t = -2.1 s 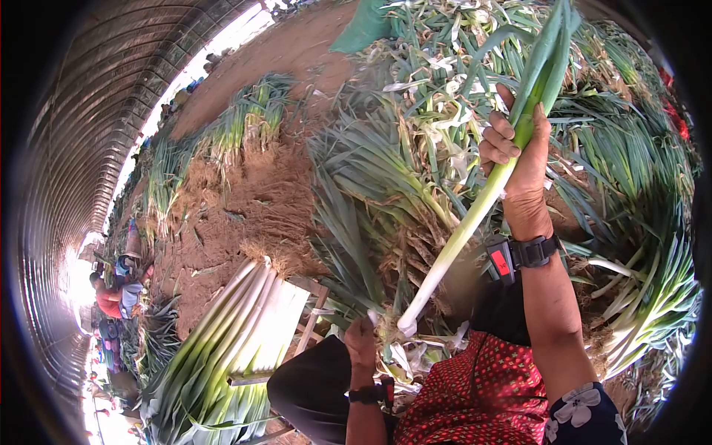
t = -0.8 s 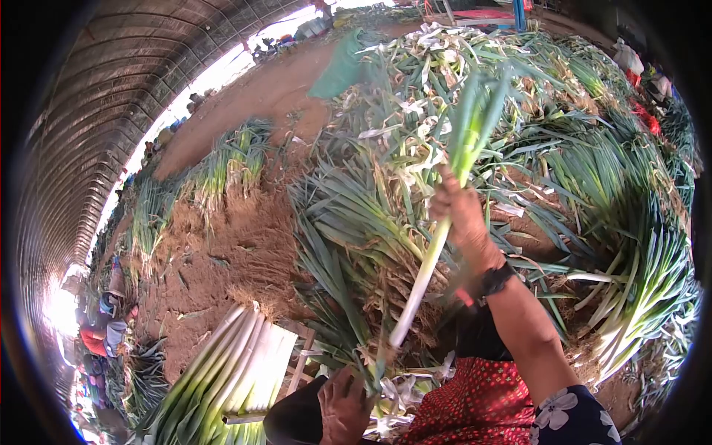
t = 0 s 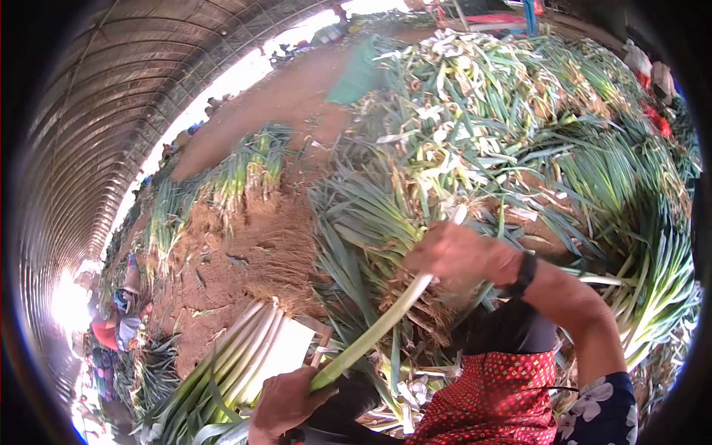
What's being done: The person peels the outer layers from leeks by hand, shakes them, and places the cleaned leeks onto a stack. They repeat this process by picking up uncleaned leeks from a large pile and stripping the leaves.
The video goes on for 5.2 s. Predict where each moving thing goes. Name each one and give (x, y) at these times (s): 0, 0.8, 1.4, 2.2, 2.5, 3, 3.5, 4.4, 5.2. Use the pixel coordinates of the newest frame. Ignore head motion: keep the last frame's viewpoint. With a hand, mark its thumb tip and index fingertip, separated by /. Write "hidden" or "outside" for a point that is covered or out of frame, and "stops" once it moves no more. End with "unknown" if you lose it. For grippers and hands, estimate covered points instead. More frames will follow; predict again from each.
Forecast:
long leek with thick white stalk: (362, 345) (360, 403) (368, 401) (413, 407) (363, 419) (173, 414) (140, 337) (202, 356) (204, 355)
left hand: (335, 391)/(320, 378) (333, 444)/(331, 410) (339, 443)/(335, 412) outside/(331, 440) outside outside/(127, 433) (121, 375)/(117, 356) (196, 368)/(195, 362) (195, 366)/(194, 362)
right hand: (428, 269)/(416, 262) (445, 367)/(412, 365) (449, 372)/(438, 368) (592, 197)/(595, 196) (558, 228)/(566, 198) (373, 253)/(363, 242) (229, 342)/(225, 330) (228, 342)/(227, 335) (245, 324)/(243, 316)

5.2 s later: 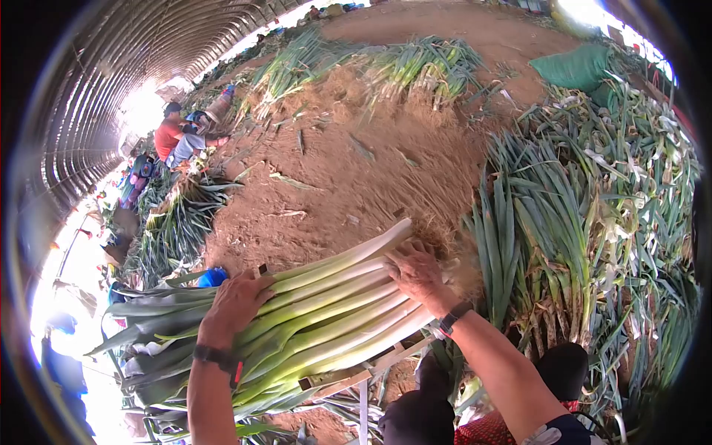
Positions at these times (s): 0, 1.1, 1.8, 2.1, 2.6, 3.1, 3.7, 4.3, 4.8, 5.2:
long leek with thick white stalk: (295, 278) (311, 269) (316, 268) (321, 268) hidden hidden hidden hidden hidden hidden
slender leek with narrow leaves: hidden hidden hidden hidden (540, 318) (540, 318) (540, 318) (605, 333) (664, 337) (659, 341)
left hand: (273, 292)/(272, 281) (321, 270)/(309, 260) (324, 269)/(316, 256) (320, 271)/(312, 257) (324, 261)/(313, 237) (523, 364)/(532, 329) (537, 335)/(522, 323) (602, 348)/(599, 318) (633, 370)/(653, 344) (620, 371)/(629, 364)
right hand: (388, 265)/(389, 251) (381, 257)/(379, 238) (384, 251)/(377, 233) (429, 236)/(426, 224) (498, 362)/(505, 359) (531, 341)/(534, 334) (526, 356)/(523, 350) (597, 386)/(594, 372) (682, 321)/(669, 306) (680, 327)/(673, 310)

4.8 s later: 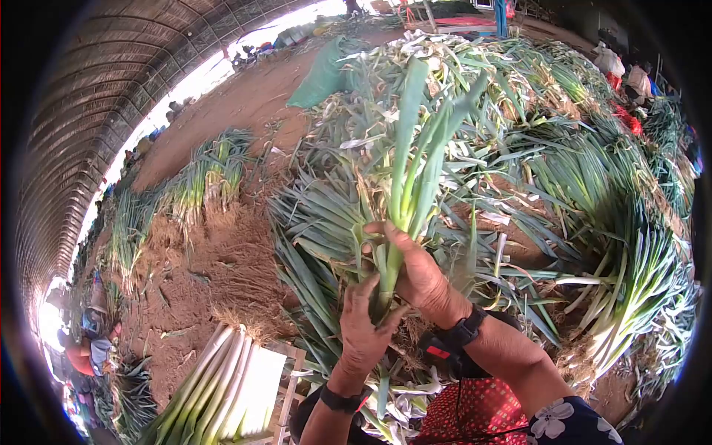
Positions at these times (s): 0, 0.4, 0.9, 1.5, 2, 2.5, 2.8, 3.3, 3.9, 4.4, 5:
slender leek with narrow leaves: (394, 256) (412, 256) (449, 236) (409, 266) (436, 243) (445, 240) (470, 239) (485, 239) (504, 232) (456, 233) (461, 229)
left hand: (397, 304)/(376, 275) (394, 311)/(389, 302) (321, 314)/(311, 304) (385, 307)/(373, 311) (258, 310)/(259, 313) (353, 315)/(351, 298) (407, 352)/(416, 339) (384, 382)/(393, 361) (336, 441)/(339, 417) (423, 325)/(415, 299) (418, 330)/(413, 333)
right hand: (393, 226)/(368, 231) (413, 225)/(404, 218) (477, 193)/(455, 189) (413, 230)/(394, 237) (482, 193)/(461, 198) (492, 181)/(477, 186) (482, 187)/(473, 187) (499, 197)/(495, 198) (533, 194)/(527, 196) (485, 185)/(448, 177) (478, 189)/(460, 200)

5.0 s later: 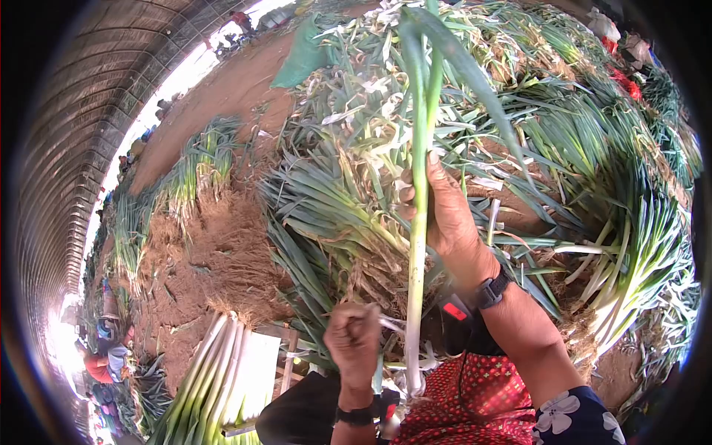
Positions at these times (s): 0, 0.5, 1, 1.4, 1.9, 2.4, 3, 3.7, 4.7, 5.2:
slender leek with narrow leaves: (421, 200) (462, 191) (457, 196) (455, 206) (465, 205) (478, 199) (455, 215) (446, 217) (447, 221) (456, 217)
left hand: (381, 312)/(374, 316) (296, 343)/(299, 349) (365, 341)/(361, 320) (380, 350)/(382, 340) (399, 372)/(404, 358) (352, 406)/(353, 403) (405, 385)/(393, 371) (387, 368)/(384, 353) (374, 369)/(367, 344) (371, 361)/(377, 359)
right hand: (436, 155)/(417, 168) (505, 134)/(495, 138) (497, 133)/(484, 139) (496, 132)/(482, 138) (496, 133)/(480, 139) (526, 134)/(511, 136) (489, 137)/(475, 144) (481, 138)/(470, 144) (498, 134)/(485, 138) (507, 132)/(483, 143)

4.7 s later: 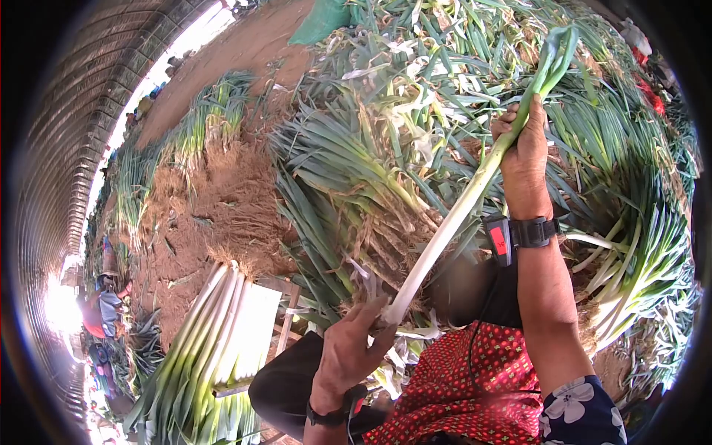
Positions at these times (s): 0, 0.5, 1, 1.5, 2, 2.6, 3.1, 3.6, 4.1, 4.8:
slender leek with narrow leaves: (485, 172) (494, 170) (497, 157) (419, 185) (440, 158) (425, 162) (414, 156) (578, 100) hidden hidden
left hand: (389, 329)/(384, 300) (383, 321)/(391, 319) (358, 309)/(345, 288) (424, 267)/(423, 271) (414, 311)/(403, 301) (407, 315)/(393, 289) (418, 300)/(412, 295) (373, 324)/(367, 324) (357, 300)/(357, 299) (374, 266)/(371, 269)
right hand: (538, 98)/(524, 101) (548, 97)/(524, 103) (539, 95)/(506, 101) (416, 146)/(403, 158) (432, 127)/(460, 104) (411, 167)/(406, 175) (411, 168)/(394, 180) (580, 76)/(567, 73) (560, 281)/(556, 287) (530, 287)/(529, 290)

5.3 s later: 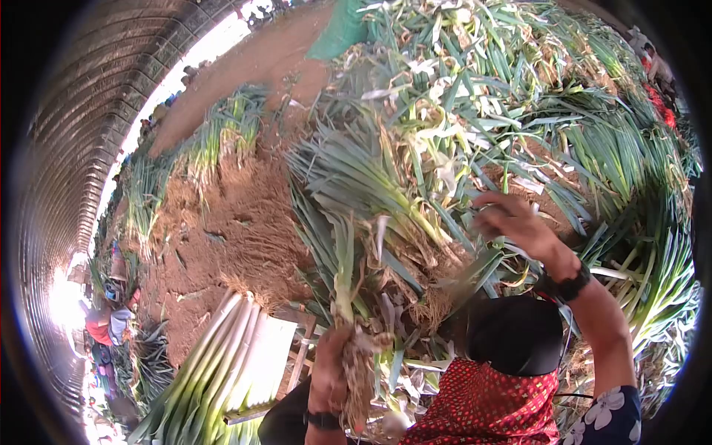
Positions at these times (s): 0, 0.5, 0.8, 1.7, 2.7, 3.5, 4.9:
thick leek with broad leaves: (344, 303) (376, 247) (414, 234) (418, 265) (481, 230) (438, 273) (461, 267)
left hand: (365, 353)/(355, 327) (395, 377)/(389, 346) (390, 294)/(380, 274) (416, 318)/(401, 292) (341, 352)/(330, 345) (443, 332)/(445, 309) (454, 382)/(442, 374)
right hand: (489, 212)/(474, 208) (366, 239)/(358, 226) (422, 232)/(407, 227) (408, 270)/(412, 236) (527, 169)/(498, 182) (485, 220)/(394, 240) (483, 203)/(419, 218)

